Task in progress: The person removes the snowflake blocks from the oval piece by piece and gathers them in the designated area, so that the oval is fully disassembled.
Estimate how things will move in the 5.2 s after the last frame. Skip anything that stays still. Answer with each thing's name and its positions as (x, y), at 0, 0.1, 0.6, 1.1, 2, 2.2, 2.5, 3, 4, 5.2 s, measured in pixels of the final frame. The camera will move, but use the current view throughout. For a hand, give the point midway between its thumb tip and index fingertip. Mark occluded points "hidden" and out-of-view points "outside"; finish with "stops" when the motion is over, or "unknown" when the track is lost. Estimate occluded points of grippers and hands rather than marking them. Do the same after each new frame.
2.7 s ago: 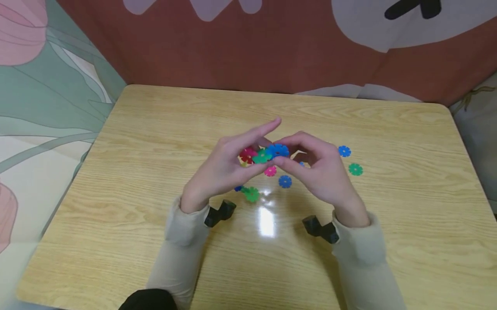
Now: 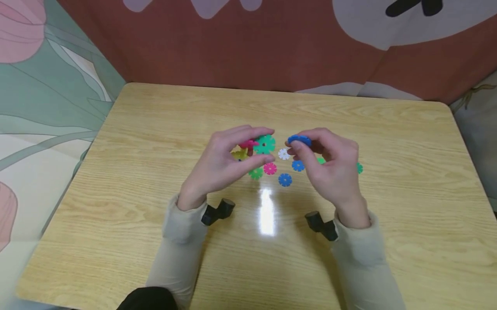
chain of snowflake blocks: (248, 167) (249, 166) (249, 168) (257, 167) (257, 167) (256, 174) (258, 186) (249, 193) (249, 198) (246, 194)
blue snowflake block: (299, 140) (303, 138) (330, 149) (318, 166) (305, 185) stops
teal green snowflake block: (264, 145) (264, 144) (265, 144) (270, 145) (273, 147) (276, 149) (281, 165) (294, 159) (299, 157) (316, 153)
pink snowflake block: (249, 145) (249, 144) (248, 144) (253, 144) (256, 146) (260, 148) (268, 156) (281, 152) (285, 153) (281, 149)
yellow snowflake block: (240, 155) (239, 155) (240, 155) (247, 155) (246, 156) (250, 159) (257, 166) (266, 161) (271, 160) (267, 157)
left hand: (275, 148) (275, 148) (275, 147) (278, 146) (274, 143) (278, 144) (285, 150) (292, 153) stops
right hand: (294, 143) (297, 141) (331, 146) (321, 165) (300, 164) (295, 150) (285, 160) (299, 155) (297, 157) (312, 152)

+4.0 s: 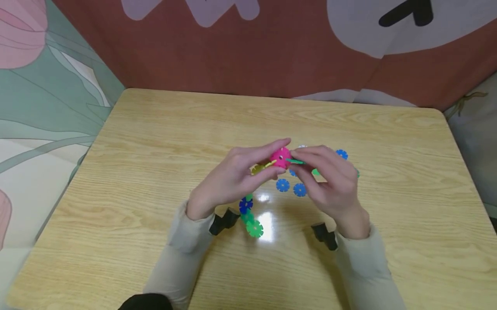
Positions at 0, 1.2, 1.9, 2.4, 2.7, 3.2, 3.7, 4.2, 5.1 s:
chain of snowflake blocks: (246, 202) (243, 198) (240, 195) (241, 196) (242, 196) (242, 193) (246, 173) (262, 171) (262, 170)
teal green snowflake block: (295, 161) (311, 157) (335, 150) (320, 179) (318, 186) (320, 187) stops
pink snowflake block: (281, 158) (277, 153) (272, 149) (272, 150) (273, 150) (275, 153) (278, 157) (287, 165) (297, 167)
yellow snowflake block: (267, 164) (264, 161) (259, 157) (260, 158) (261, 159) (262, 160) (264, 161) (273, 168) (280, 167)
yellow snowflake block: (257, 170) (253, 164) (249, 162) (250, 163) (251, 163) (252, 162) (252, 160) (262, 168) (267, 165)
left hand: (288, 159) (286, 156) (280, 152) (280, 153) (282, 154) (283, 154) (285, 154) (293, 166) (289, 172)
right hand: (293, 162) (308, 157) (335, 151) (324, 177) (320, 184) (322, 184) (307, 157) (285, 172) (292, 173)

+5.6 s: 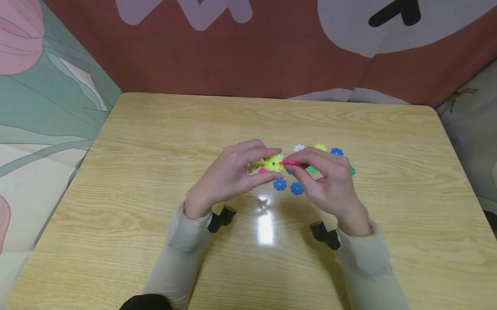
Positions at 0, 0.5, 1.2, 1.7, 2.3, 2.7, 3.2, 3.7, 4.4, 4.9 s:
pink snowflake block: (291, 163) (293, 161) (312, 152) (332, 144) (346, 158) (340, 171) (338, 182) (336, 186) hidden hidden
yellow snowflake block: (273, 163) (273, 163) (270, 159) (269, 158) (268, 158) (268, 158) (269, 156) (271, 153) (283, 161) (296, 167)
yellow snowflake block: (261, 162) (260, 162) (256, 159) (255, 159) (254, 159) (254, 159) (255, 158) (258, 154) (269, 163) (279, 166)
left hand: (283, 168) (283, 168) (279, 164) (278, 163) (277, 162) (276, 162) (277, 161) (278, 155) (288, 165) (291, 170)
right hand: (287, 167) (287, 166) (307, 153) (329, 149) (347, 156) (341, 169) (343, 181) (343, 187) (296, 161) (297, 167)

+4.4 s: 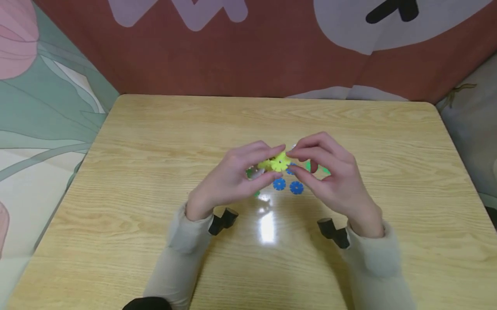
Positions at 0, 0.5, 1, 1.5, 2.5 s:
yellow snowflake block: (280, 161) (293, 168) (294, 162) (297, 161) (299, 160)
yellow snowflake block: (266, 164) (276, 167) stops

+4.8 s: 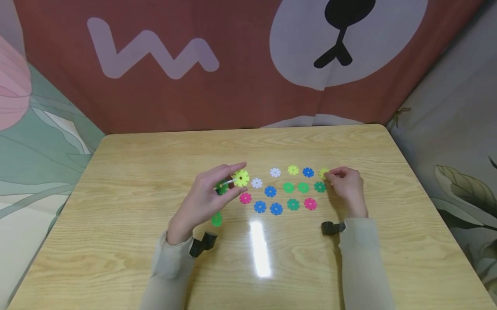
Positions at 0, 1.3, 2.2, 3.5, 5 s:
chain of snowflake blocks: (222, 189) (238, 185) (235, 185) (228, 180) (212, 175)
yellow snowflake block: (241, 178) (267, 178) (264, 175) (279, 166) (260, 167)
left hand: (248, 179) (258, 182) (256, 184) (247, 177) (229, 169)
right hand: (332, 173) (265, 183) (262, 180) (278, 167) (266, 167)

